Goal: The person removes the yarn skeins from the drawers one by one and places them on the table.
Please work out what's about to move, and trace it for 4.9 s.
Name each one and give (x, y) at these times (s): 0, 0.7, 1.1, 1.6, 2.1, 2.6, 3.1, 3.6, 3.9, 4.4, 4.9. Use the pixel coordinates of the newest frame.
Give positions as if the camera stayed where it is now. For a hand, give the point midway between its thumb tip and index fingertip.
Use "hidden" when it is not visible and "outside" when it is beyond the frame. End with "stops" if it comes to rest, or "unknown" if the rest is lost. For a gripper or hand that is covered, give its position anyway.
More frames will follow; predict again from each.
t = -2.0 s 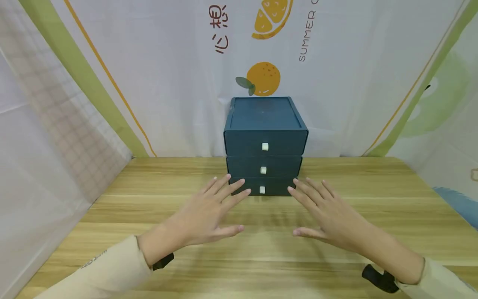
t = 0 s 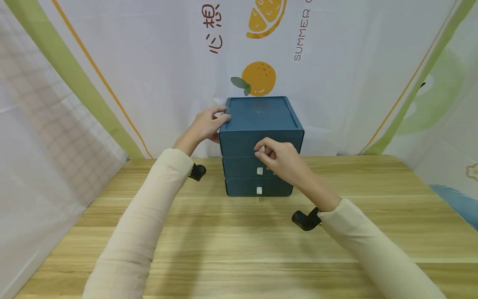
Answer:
blue plastic drawer with white knob: (261, 144) (261, 146) (262, 152) (263, 161) (264, 169) (265, 181) stops
right hand: (252, 154) (254, 156) (255, 164) (256, 175) (256, 184) (256, 199) (256, 198) (263, 168) (263, 158) (258, 166) (260, 170)

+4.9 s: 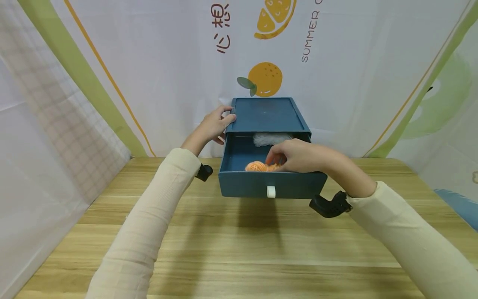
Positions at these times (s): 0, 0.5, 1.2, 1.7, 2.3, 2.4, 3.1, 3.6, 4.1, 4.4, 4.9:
orange yarn skein: (272, 168) (274, 166) (288, 150) (329, 142) (334, 180) (332, 188) (337, 222) (343, 229) (343, 231) stops
right hand: (266, 171) (268, 169) (279, 149) (324, 138) (327, 178) (324, 185) (332, 218) (337, 227) (338, 228) (337, 220) (328, 173)

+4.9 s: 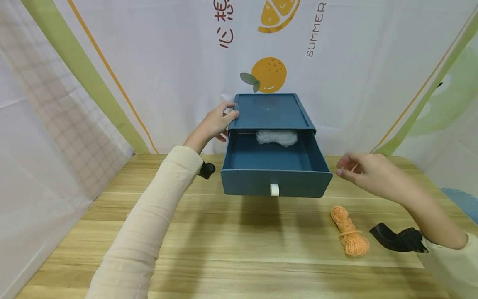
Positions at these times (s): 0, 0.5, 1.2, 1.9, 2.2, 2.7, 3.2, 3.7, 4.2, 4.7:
white yarn skein: (277, 138) (277, 138) (277, 138) (272, 138) (273, 140) (274, 156) (270, 163) (268, 164) (270, 159) (297, 137)
right hand: (333, 172) (304, 146) (277, 149) (278, 145) (279, 149) (275, 150) (267, 156) (268, 165) (271, 155) (302, 133)

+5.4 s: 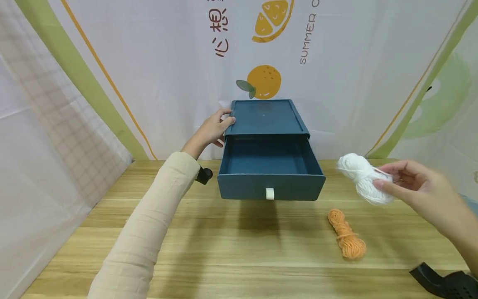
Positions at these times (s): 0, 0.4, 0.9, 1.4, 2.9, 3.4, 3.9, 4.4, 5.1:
blue plastic drawer with white knob: (270, 188) (270, 188) (270, 188) (270, 188) (271, 186) (271, 186) (271, 181) (270, 168) (268, 152)
white yarn skein: (367, 178) (373, 216) (369, 229) (365, 230) stops
right hand: (375, 180) (374, 214) (370, 229) (367, 231) (267, 205) (263, 202) (265, 194) (263, 177) (261, 158)

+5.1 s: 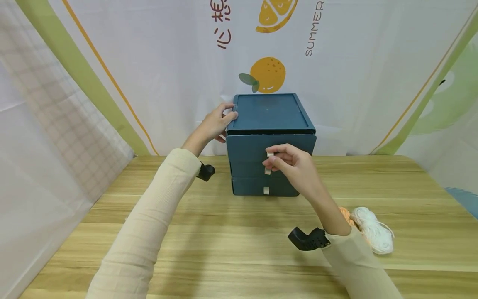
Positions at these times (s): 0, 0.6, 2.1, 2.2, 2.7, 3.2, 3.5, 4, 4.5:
blue plastic drawer with white knob: (267, 169) (267, 169) (269, 168) (269, 168) (269, 171) (269, 179) (270, 185) (270, 197) (271, 210)
right hand: (264, 155) (265, 150) (262, 173) (262, 174) (262, 178) (263, 187) (263, 194) (262, 209) (264, 223)

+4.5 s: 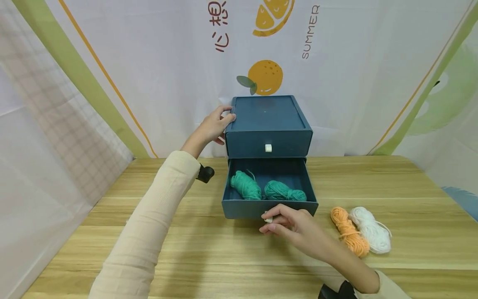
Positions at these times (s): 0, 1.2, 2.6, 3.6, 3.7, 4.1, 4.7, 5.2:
green yarn skein: (246, 186) (246, 186) (244, 192) (246, 189) (247, 185) (274, 178) (340, 186) (378, 191)
right hand: (262, 224) (251, 183) (242, 196) (245, 188) (247, 183) (275, 176) (345, 184) (384, 188)

